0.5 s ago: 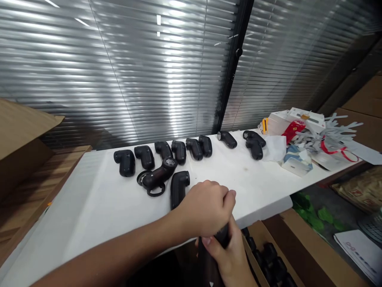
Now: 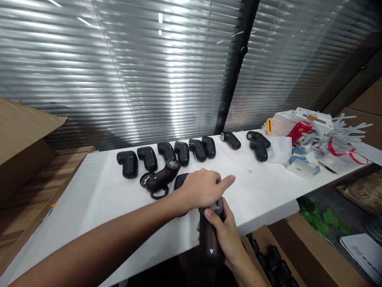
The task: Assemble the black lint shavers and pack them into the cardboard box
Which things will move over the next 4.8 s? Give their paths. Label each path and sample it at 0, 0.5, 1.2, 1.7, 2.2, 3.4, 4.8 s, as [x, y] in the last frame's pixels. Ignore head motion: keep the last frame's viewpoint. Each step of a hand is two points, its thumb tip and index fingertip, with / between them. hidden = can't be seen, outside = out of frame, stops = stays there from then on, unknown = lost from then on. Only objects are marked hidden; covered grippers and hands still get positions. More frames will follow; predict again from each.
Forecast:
black lint shaver: [211, 233] [212, 231] [232, 240] outside outside [236, 207] [229, 247]
left hand: [234, 170]/[215, 190] [240, 168]/[231, 187] [248, 198]/[235, 225] [250, 243]/[245, 281] [228, 223]/[224, 255] [231, 159]/[236, 176] [234, 209]/[232, 218]
right hand: [205, 207]/[208, 201] [206, 211]/[206, 196] [206, 244]/[211, 205] unknown

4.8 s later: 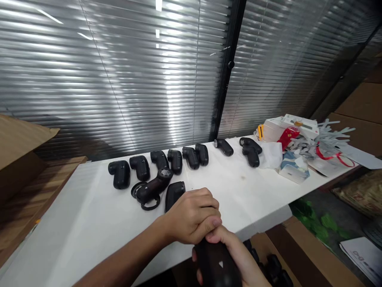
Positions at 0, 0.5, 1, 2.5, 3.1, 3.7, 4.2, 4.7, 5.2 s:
black lint shaver: [216, 260] [212, 259] [214, 271] [215, 247] [209, 254] [214, 237] [225, 233] [217, 213] [209, 203]
left hand: [219, 219]/[220, 229] [213, 211]/[221, 228] [219, 232]/[225, 241] [220, 201]/[223, 225] [223, 204]/[215, 227] [230, 179]/[224, 191] [223, 178]/[227, 186] [230, 220]/[220, 188] [215, 217]/[209, 193]
right hand: [209, 233]/[197, 236] [205, 233]/[192, 222] [206, 228]/[191, 246] [198, 253]/[205, 212] [198, 247]/[200, 219] [204, 222]/[209, 202] [224, 212]/[219, 200] [221, 202]/[219, 190] [231, 180]/[217, 177]

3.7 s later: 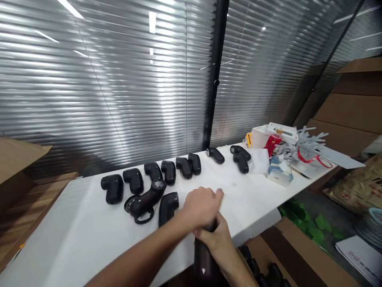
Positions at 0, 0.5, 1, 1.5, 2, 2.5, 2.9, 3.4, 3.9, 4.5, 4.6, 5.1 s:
black lint shaver: [206, 251] [216, 246] [209, 226] [202, 217] [211, 227] [197, 226] [203, 234] [205, 221] [210, 217] [207, 217] [212, 218] hidden
left hand: [218, 191]/[214, 204] [213, 190]/[218, 198] [222, 233]/[213, 201] [208, 231]/[202, 206] [212, 243]/[213, 210] [213, 222]/[208, 206] [218, 224]/[209, 205] [207, 211]/[204, 195] [215, 232]/[206, 200] [210, 228]/[202, 212] [214, 232]/[203, 214] [205, 212]/[201, 199]
right hand: [196, 236]/[201, 216] [214, 224]/[212, 213] [212, 214]/[211, 202] [221, 192]/[209, 189] [224, 201]/[204, 202] [213, 177]/[203, 187] [200, 192]/[199, 204] [200, 191]/[204, 205] [223, 192]/[222, 194] [211, 228]/[201, 212] [215, 227]/[206, 210] [251, 228]/[240, 227]

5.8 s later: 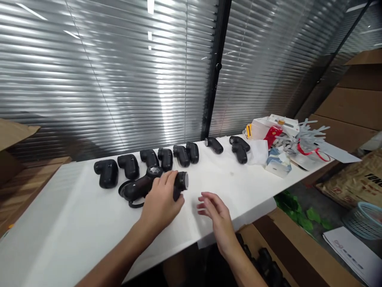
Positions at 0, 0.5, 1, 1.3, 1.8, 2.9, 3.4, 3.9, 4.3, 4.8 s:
black lint shaver: [176, 187] [202, 201] [200, 217] [197, 243] [206, 273] [215, 237] [215, 233] [210, 221] [206, 222] [204, 227]
black lint shaver: [140, 186] [140, 186] [142, 186] [145, 185] [151, 190] stops
black plastic ring: [137, 202] [137, 202] [137, 202] [140, 202] [160, 227] [200, 203] [204, 198] [202, 191] [197, 192] [194, 194]
left hand: [178, 193]/[178, 173] [193, 191]/[189, 174] [137, 201]/[129, 180] [143, 210]/[143, 211] [164, 213]/[169, 208] [188, 212]/[220, 201] [210, 215]/[226, 195] [207, 183]/[208, 189] [210, 181]/[201, 192] [203, 180]/[192, 192]
right hand: [207, 197]/[203, 194] [212, 180]/[193, 189] [200, 205]/[196, 203] [194, 225]/[192, 219] [204, 248]/[195, 238] [214, 213]/[194, 224] [215, 208]/[197, 215] [213, 198]/[193, 226] [209, 198]/[187, 215] [205, 200]/[186, 209]

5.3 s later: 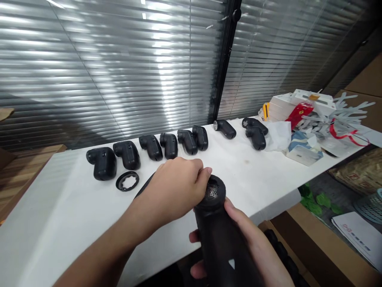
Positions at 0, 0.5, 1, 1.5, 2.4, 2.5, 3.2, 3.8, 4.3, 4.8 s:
black lint shaver: [222, 239] [226, 245] [234, 251] [231, 254] [216, 204] [215, 207] [224, 212] [226, 212] [221, 231] [226, 229]
black plastic ring: [211, 192] [225, 207] [234, 223] [231, 233] [219, 190] [218, 193] [226, 206] [227, 206] [221, 206] [225, 198]
left hand: [210, 170]/[192, 189] [216, 186]/[207, 197] [221, 207]/[217, 211] [242, 215]/[252, 211] [217, 158]/[222, 179] [217, 158]/[221, 181] [230, 174]/[219, 200] [226, 177]/[229, 199] [235, 172]/[229, 195] [252, 159]/[234, 196]
right hand: [224, 196]/[201, 200] [216, 213]/[213, 194] [224, 247]/[218, 206] [210, 251]/[218, 207] [200, 202]/[207, 176] [200, 202]/[205, 176] [206, 217]/[208, 188] [207, 218]/[210, 185] [207, 209]/[208, 200] [212, 207]/[214, 201]

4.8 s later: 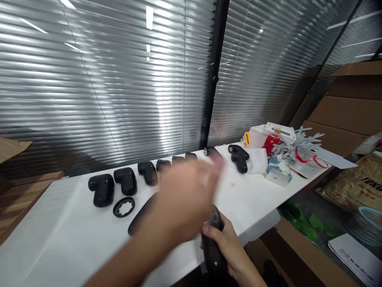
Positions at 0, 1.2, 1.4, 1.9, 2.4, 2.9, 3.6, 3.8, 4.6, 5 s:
black lint shaver: [213, 246] [221, 265] [219, 265] [231, 243] [221, 225] [221, 219] [217, 213] [215, 206] [202, 205] [200, 205]
black plastic ring: [213, 218] [222, 251] [220, 242] [233, 218] [224, 207] [223, 199] [221, 194] [220, 190] [205, 204] [204, 206]
left hand: [225, 184]/[216, 214] [226, 213]/[230, 238] [229, 208]/[229, 232] [233, 205]/[238, 219] [230, 196]/[229, 202] [225, 187]/[227, 191] [228, 190]/[225, 191] [233, 200]/[222, 186] [210, 219]/[206, 194] [211, 214]/[203, 192]
right hand: [201, 226]/[204, 221] [204, 259]/[211, 228] [205, 250]/[207, 226] [228, 222]/[224, 219] [232, 197]/[229, 193] [225, 181]/[215, 186] [227, 180]/[218, 187] [228, 175]/[221, 184] [202, 186]/[196, 185] [197, 183]/[189, 187]

